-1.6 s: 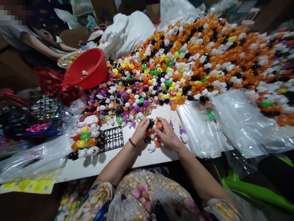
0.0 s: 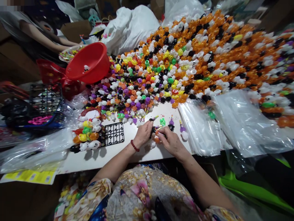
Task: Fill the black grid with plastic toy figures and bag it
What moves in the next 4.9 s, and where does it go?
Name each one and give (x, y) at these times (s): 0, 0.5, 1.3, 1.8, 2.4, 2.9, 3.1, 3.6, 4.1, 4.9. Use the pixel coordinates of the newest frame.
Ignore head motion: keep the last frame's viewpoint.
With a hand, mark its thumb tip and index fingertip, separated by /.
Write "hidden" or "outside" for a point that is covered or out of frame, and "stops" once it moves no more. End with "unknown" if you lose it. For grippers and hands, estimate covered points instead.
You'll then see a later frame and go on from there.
black toy head: (153, 130) (151, 124) hidden hidden hidden hidden hidden hidden hidden hidden
orange toy head: hidden hidden (143, 117) (145, 120) (147, 124) (148, 127) hidden hidden hidden hidden
white figure on a green-tipped stick: hidden hidden hidden (154, 113) (152, 121) (153, 124) (153, 125) (154, 127) hidden hidden
left hand: (153, 122)/(151, 130) (150, 120)/(149, 126) (143, 112)/(143, 116) unknown
right hand: (158, 134)/(156, 132) (168, 111)/(167, 109) (155, 104)/(153, 102) (153, 110)/(154, 110) (151, 121)/(152, 120) (151, 125)/(152, 124) (149, 127)/(150, 126) (151, 128)/(154, 128) (167, 106)/(166, 105) (173, 98)/(171, 98)

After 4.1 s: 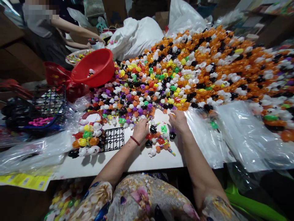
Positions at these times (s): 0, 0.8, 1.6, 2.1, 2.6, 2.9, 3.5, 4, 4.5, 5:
yellow toy head: hidden hidden hidden hidden (94, 167) (114, 165) (123, 166) (127, 161) (131, 154) (135, 147)
orange figure on a yellow-tipped stick: hidden hidden hidden hidden hidden (128, 157) (133, 159) (133, 162) (137, 156) (140, 149)
left hand: (147, 124)/(149, 124) (150, 122)/(155, 121) unknown
right hand: (168, 113)/(168, 112) (175, 105)/(173, 105) outside unknown

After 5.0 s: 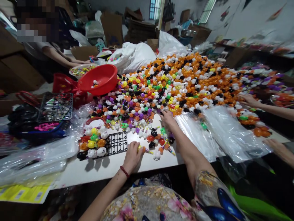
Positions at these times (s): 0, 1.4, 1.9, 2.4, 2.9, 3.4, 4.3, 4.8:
orange figure on a stick: hidden (140, 142) (141, 145) (161, 131) hidden hidden hidden hidden
round white toy head: hidden hidden hidden hidden hidden hidden (156, 133) (165, 118)
purple figure on a stick: hidden hidden hidden hidden hidden hidden (147, 134) (162, 114)
left hand: (142, 146)/(141, 145) (125, 130)/(132, 139) (132, 135)/(134, 144) (138, 135)/(138, 136) (142, 134)/(141, 132) (139, 132)/(138, 136) (146, 136)/(146, 129) (147, 136)/(147, 135)
right hand: (161, 116)/(160, 113) (141, 144)/(139, 141) (142, 147)/(141, 147) (161, 132)/(161, 132) (141, 136)/(136, 129) (172, 115)/(171, 114) (147, 136)/(146, 133) (159, 118)/(159, 119)

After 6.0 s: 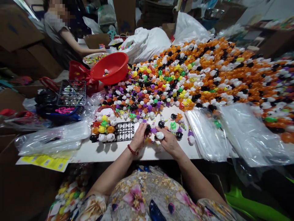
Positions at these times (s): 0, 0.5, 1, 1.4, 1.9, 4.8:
round white toy head: (160, 136) (157, 137) (152, 138) (177, 127) (167, 131) (180, 85)
purple figure on a stick: (154, 131) (153, 133) (156, 141) hidden hidden hidden
left hand: (148, 122)/(149, 126) (147, 123)/(147, 131) (150, 128)/(149, 134) (151, 124)/(148, 129) (156, 113)/(154, 112) (174, 79)/(171, 80)
right hand: (157, 135)/(152, 128) (156, 138)/(151, 133) (151, 143)/(150, 142) (176, 127)/(173, 123) (160, 134)/(162, 127) (178, 79)/(175, 81)

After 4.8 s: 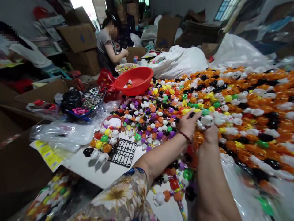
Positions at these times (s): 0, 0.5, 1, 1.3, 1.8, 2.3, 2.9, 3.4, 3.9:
round white toy head: (208, 120) (157, 110) (168, 155) (161, 193) (143, 214) (148, 214) (145, 217) (146, 216) (150, 214)
handful of mixed toy figures: (198, 117) (148, 113) hidden hidden hidden hidden hidden hidden hidden
black toy head: hidden hidden (128, 137) (128, 184) (125, 212) (130, 209) stops
small white toy figure: hidden hidden hidden hidden hidden hidden (130, 176) (133, 184) (135, 188)
left hand: (201, 112)/(196, 111) (143, 106)/(146, 107) (137, 128)/(140, 133) (134, 175)/(136, 173) (127, 200)/(139, 193) (132, 169)/(135, 164) (132, 187)/(134, 170) (133, 183)/(136, 180) (136, 184)/(137, 183)
right hand: (206, 112)/(201, 112) (148, 104)/(148, 105) (157, 152)/(158, 151) (147, 188)/(150, 180) (125, 208)/(131, 194) (133, 205)/(136, 209) (133, 207)/(133, 211) (134, 205)/(134, 206) (135, 205)/(140, 213)

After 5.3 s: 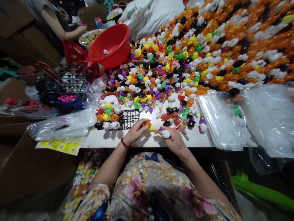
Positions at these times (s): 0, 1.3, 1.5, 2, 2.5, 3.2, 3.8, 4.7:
round white toy head: (166, 134) (187, 125) (190, 120) (154, 119) (178, 111) (168, 116) (160, 123) hidden
yellow toy head: hidden hidden hidden (144, 105) (144, 104) (149, 105) (155, 124) hidden
left hand: (149, 127)/(150, 122) (147, 113)/(149, 115) (136, 108)/(137, 101) (143, 113)/(143, 111) (142, 108)/(143, 103) (150, 106)/(149, 104) (156, 119)/(156, 123) (147, 103)/(152, 97)
right hand: (160, 133)/(155, 129) (178, 122)/(176, 116) (187, 115)/(193, 106) (157, 117)/(151, 108) (179, 111)/(180, 96) (166, 120)/(164, 113) (163, 127)/(158, 123) (158, 113)/(153, 109)

